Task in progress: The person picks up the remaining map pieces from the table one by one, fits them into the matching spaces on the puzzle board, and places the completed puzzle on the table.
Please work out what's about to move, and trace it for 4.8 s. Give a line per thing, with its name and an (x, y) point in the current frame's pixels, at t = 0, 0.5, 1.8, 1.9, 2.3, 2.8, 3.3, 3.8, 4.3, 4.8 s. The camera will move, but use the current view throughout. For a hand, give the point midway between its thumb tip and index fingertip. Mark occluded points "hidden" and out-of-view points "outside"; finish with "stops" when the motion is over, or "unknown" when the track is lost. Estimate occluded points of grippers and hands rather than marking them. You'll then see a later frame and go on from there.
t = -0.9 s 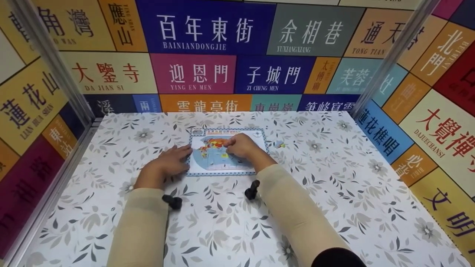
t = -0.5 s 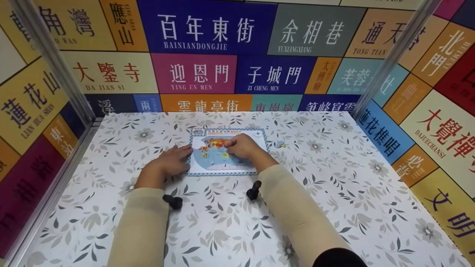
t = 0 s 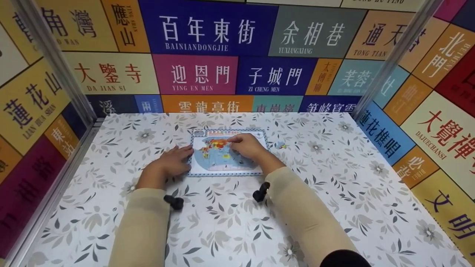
right hand: (234, 140) (252, 138) (288, 138) (288, 139) (286, 142) (285, 143) (286, 143) (288, 143) (282, 144) (282, 144)

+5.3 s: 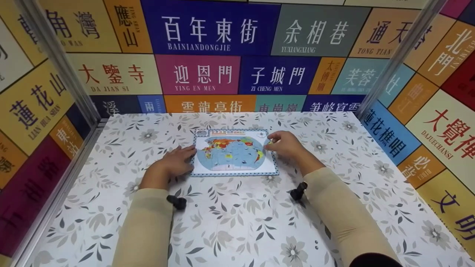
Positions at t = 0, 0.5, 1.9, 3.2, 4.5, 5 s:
small light blue map puzzle piece: (266, 142) (248, 141) (205, 142) (205, 143) (209, 141) (210, 141)
right hand: (270, 140) (251, 140) (207, 139) (208, 140) (212, 136) (229, 134)

